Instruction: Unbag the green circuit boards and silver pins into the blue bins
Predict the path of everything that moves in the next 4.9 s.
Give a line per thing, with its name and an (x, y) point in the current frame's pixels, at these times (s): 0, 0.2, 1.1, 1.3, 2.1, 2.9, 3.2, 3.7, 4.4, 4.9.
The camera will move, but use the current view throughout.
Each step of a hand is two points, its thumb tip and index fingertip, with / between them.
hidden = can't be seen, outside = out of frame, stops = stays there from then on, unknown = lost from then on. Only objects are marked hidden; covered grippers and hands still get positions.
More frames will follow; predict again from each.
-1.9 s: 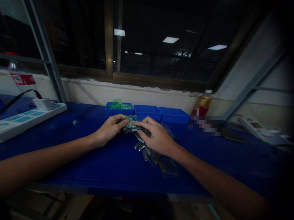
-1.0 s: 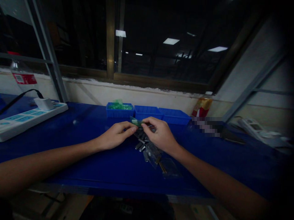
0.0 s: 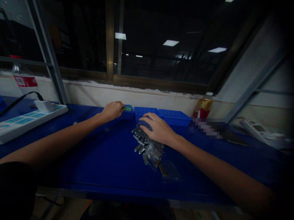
small clear plastic bag: hidden hidden hidden (141, 129) (132, 124) (139, 129) (139, 127) (144, 127) (147, 121) (147, 121)
left hand: (124, 109)/(124, 108) (125, 109)/(126, 108) (131, 127)/(134, 123) (131, 139)/(134, 135) (131, 114)/(134, 125) (136, 125)/(136, 123) (135, 122)/(135, 122) (138, 126)/(138, 125) (142, 129)/(141, 126) (143, 132)/(141, 128)
right hand: (142, 126)/(138, 121) (143, 126)/(140, 121) (147, 127)/(142, 122) (146, 128)/(141, 126) (141, 137)/(131, 128) (142, 125)/(141, 125) (146, 125)/(144, 125) (151, 128)/(148, 126) (154, 127)/(150, 128) (152, 131)/(148, 131)

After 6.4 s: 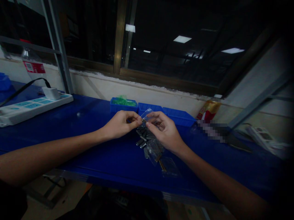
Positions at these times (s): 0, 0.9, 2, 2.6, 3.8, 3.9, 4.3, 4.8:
small clear plastic bag: (147, 116) (146, 117) (144, 124) (144, 120) (183, 114) hidden hidden hidden
left hand: (142, 123)/(142, 124) (142, 122)/(142, 124) (138, 125)/(140, 126) (135, 119)/(137, 120) (133, 133)/(138, 130) (135, 134)/(137, 130) (134, 133)/(134, 132) (139, 125)/(138, 126)
right hand: (146, 123)/(147, 118) (145, 124)/(146, 122) (144, 125)/(143, 128) (148, 120)/(149, 123) (187, 113)/(186, 114) unknown

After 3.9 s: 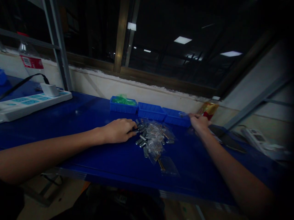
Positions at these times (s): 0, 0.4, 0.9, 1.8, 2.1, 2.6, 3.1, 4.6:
left hand: (135, 133)/(137, 130) (134, 132)/(134, 131) (139, 124)/(138, 125) (141, 120)/(140, 124) (143, 128)/(144, 125) (142, 127)/(143, 128) (141, 126)/(141, 125) (141, 129)/(140, 130)

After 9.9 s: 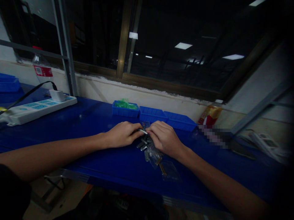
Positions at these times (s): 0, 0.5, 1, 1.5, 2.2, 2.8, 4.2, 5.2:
silver pin: (143, 131) (145, 131) (144, 129) (145, 130) (169, 114) (168, 116) hidden hidden
silver pin: hidden hidden hidden hidden hidden hidden (137, 124) (145, 130)
left hand: (143, 133)/(142, 133) (143, 130)/(138, 136) (143, 134)/(144, 130) (142, 130)/(140, 134) (137, 137)/(141, 128) (137, 133)/(135, 127) (136, 125)/(136, 124) (141, 133)/(143, 129)
right hand: (149, 132)/(147, 133) (146, 135)/(146, 132) (148, 131)/(148, 132) (147, 134)/(145, 130) (170, 117)/(171, 115) (168, 117)/(169, 116) (155, 128)/(151, 120) (150, 133)/(148, 129)

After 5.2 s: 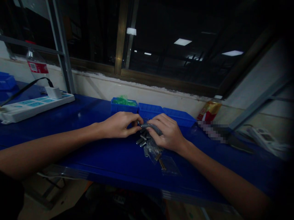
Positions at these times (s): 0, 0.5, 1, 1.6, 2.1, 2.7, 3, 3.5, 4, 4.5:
left hand: (140, 128)/(143, 125) (141, 129)/(142, 128) (145, 139)/(147, 133) (143, 129)/(146, 126) (141, 128)/(147, 121) (143, 129)/(147, 122) (141, 124)/(144, 119) (141, 127)/(143, 125) stops
right hand: (149, 129)/(147, 125) (148, 130)/(146, 126) (157, 119)/(153, 118) (147, 131)/(144, 123) (145, 132)/(142, 127) (147, 127)/(145, 123) (148, 126)/(144, 120) (147, 124)/(145, 125) (146, 126)/(146, 123) (147, 124)/(144, 125)

